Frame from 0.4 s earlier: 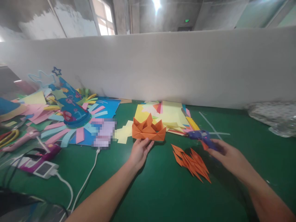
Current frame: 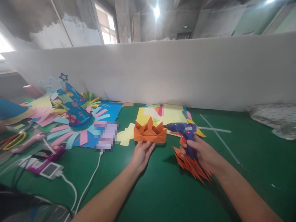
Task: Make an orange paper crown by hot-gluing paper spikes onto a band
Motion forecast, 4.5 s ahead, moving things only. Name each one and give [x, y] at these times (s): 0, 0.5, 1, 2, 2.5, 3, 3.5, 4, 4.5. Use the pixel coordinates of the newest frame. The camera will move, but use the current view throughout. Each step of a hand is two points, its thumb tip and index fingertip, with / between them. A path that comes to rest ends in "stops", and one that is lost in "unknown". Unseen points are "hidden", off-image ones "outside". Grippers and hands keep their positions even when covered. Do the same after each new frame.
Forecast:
blue hot glue gun: [185, 131] [175, 135] [171, 135] [168, 136] [170, 136] [170, 136] [177, 136] [182, 135] [181, 136]
right hand: [184, 140]/[185, 142] [176, 141]/[176, 146] [171, 141]/[168, 140] [169, 141]/[165, 135] [171, 141]/[167, 135] [171, 142]/[170, 142] [177, 141]/[178, 141] [182, 137]/[182, 140] [181, 140]/[182, 138]

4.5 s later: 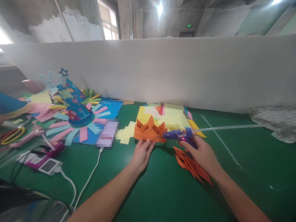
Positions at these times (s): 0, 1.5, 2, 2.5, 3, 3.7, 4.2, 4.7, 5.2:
blue hot glue gun: [182, 136] [199, 140] [199, 140] [199, 140] [199, 140] [199, 140] [202, 141] [201, 141] [206, 134]
folded orange paper spike: hidden hidden hidden hidden hidden hidden hidden [181, 165] [159, 149]
left hand: [149, 139]/[147, 140] [152, 139]/[150, 136] [148, 136]/[149, 135] [147, 135]/[149, 133] [142, 130]/[146, 129] [140, 135]/[147, 138] [171, 177]/[179, 176] [181, 170]/[183, 171] [163, 146]/[160, 146]
right hand: [182, 140]/[183, 138] [155, 136]/[156, 122] [155, 136]/[153, 121] [154, 137]/[152, 120] [164, 139]/[156, 125] [159, 136]/[152, 122] [208, 136]/[205, 137] [199, 146]/[207, 147] [203, 144]/[202, 143]

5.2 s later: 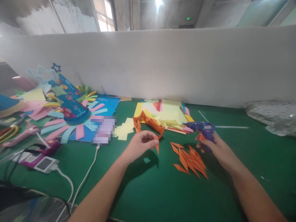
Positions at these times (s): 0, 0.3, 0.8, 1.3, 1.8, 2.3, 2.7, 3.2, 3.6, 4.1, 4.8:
blue hot glue gun: [203, 129] [188, 140] [182, 143] [181, 144] [181, 144] [181, 144] [181, 145] [193, 134] [195, 137] [194, 139] [194, 139]
folded orange paper spike: [156, 145] [151, 141] [153, 144] [153, 144] [153, 143] [152, 143] [151, 142] [146, 134] [137, 123] [139, 127] [146, 136]
left hand: [160, 142]/[157, 142] [153, 135]/[149, 137] [154, 136]/[150, 141] [154, 136]/[150, 141] [154, 135]/[150, 141] [154, 135]/[149, 140] [153, 134]/[148, 139] [147, 129]/[144, 133] [142, 125]/[140, 126] [143, 129]/[144, 130] [144, 131]/[147, 132]
right hand: [199, 139]/[199, 138] [186, 149]/[193, 156] [179, 149]/[180, 154] [178, 150]/[183, 156] [179, 150]/[183, 157] [179, 151]/[185, 158] [179, 151]/[186, 158] [190, 140]/[192, 142] [196, 140]/[198, 143] [165, 142]/[167, 133] [150, 140]/[151, 139]

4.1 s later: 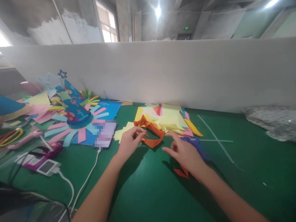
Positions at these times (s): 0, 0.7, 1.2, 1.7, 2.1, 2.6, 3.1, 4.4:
folded orange paper spike: [140, 131] [146, 140] [146, 141] [147, 142] [147, 142] [148, 142] [148, 142] hidden
left hand: [144, 133]/[144, 133] [144, 135]/[148, 136] [145, 136]/[147, 138] [144, 137]/[148, 138] [145, 138]/[149, 137] [144, 141]/[151, 138] [144, 142]/[151, 137] [141, 139]/[146, 135]
right hand: [165, 146]/[167, 137] [150, 144]/[152, 143] [150, 144]/[151, 144] [150, 143]/[152, 145] [151, 143]/[153, 145] [151, 143]/[154, 146] [152, 143]/[154, 145] [148, 145]/[149, 141]

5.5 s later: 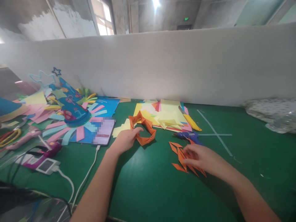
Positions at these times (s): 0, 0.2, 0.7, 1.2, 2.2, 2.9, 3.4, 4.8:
blue hot glue gun: [191, 138] [191, 138] [191, 138] [191, 138] [191, 138] [191, 138] [192, 139] [175, 137]
folded orange paper spike: [182, 155] [181, 155] [166, 146] [160, 144] [167, 140] [162, 142] [151, 135] [145, 132]
left hand: [134, 136]/[141, 131] [134, 136]/[142, 131] [149, 145]/[154, 137] [160, 144]/[159, 141] [160, 145]/[161, 143] [163, 147]/[159, 143] [156, 137]/[152, 136] [147, 130]/[144, 137]
right hand: [184, 158]/[186, 158] [181, 155]/[186, 158] [169, 138]/[172, 141] [166, 141]/[163, 144] [163, 144]/[163, 143] [163, 144]/[167, 135] [195, 142]/[202, 143] [173, 143]/[180, 156]

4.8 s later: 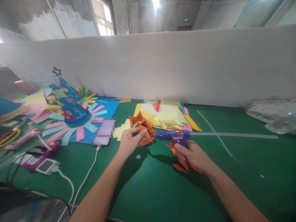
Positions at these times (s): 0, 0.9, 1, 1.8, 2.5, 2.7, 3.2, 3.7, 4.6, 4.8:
blue hot glue gun: [175, 137] [174, 137] [174, 137] [174, 138] [174, 138] [175, 139] [176, 138] [192, 128] [190, 135] [190, 135]
folded orange paper spike: [145, 132] [145, 133] [145, 133] [146, 134] [143, 133] [143, 133] [137, 126] [135, 124] [139, 128] [142, 132]
left hand: [148, 131]/[145, 137] [147, 131]/[144, 137] [147, 130]/[144, 136] [147, 132]/[144, 138] [146, 130]/[143, 134] [145, 130]/[143, 134] [139, 125]/[139, 127] [137, 124]/[138, 124] [140, 130]/[143, 130] [141, 132]/[146, 132]
right hand: [173, 143]/[180, 156] [173, 144]/[180, 157] [173, 144]/[180, 156] [172, 145]/[181, 158] [172, 145]/[182, 159] [172, 145]/[182, 159] [174, 145]/[180, 153] [193, 132]/[193, 134] [145, 143]/[146, 140] [144, 143]/[148, 145]

